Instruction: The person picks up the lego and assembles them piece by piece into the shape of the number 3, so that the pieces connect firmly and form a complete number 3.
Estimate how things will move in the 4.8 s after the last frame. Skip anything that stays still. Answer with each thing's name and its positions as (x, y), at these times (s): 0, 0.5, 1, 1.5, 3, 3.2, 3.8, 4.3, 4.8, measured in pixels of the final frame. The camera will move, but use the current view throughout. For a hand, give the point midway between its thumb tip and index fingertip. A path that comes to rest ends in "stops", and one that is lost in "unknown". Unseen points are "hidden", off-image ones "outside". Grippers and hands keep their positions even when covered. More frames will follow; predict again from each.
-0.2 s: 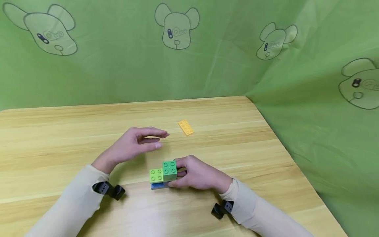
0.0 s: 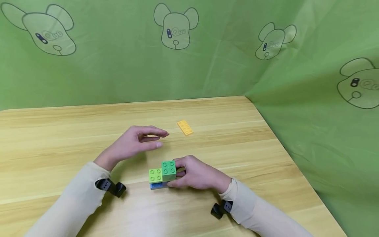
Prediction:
yellow flat lego plate: (185, 127) (185, 127) (185, 127) (185, 127) (185, 127) (184, 128) (188, 128) (184, 127) (176, 127)
left hand: (174, 139) (179, 134) (181, 129) (183, 125) (193, 125) (194, 126) (193, 127) (188, 127) (181, 127)

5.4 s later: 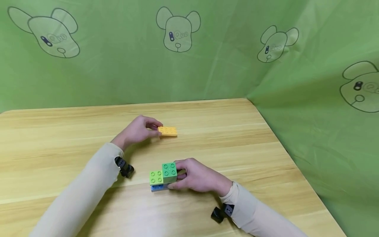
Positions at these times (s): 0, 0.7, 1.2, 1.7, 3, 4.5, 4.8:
yellow flat lego plate: (168, 130) (160, 130) (155, 137) (152, 143) (145, 155) (150, 159) (152, 161)
left hand: (172, 130) (163, 132) (157, 138) (153, 144) (146, 156) (149, 160) (151, 162)

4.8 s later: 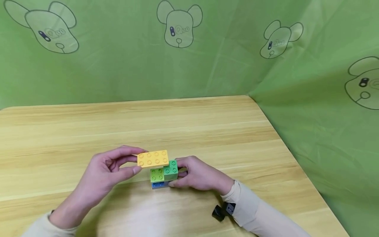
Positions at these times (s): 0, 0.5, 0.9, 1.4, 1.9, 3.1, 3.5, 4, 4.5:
yellow flat lego plate: (153, 159) (158, 162) (161, 165) (163, 165) stops
left hand: (152, 160) (157, 164) (160, 165) (164, 168) stops
right hand: (176, 178) (176, 177) (175, 177) (176, 177) (176, 177) (177, 168) stops

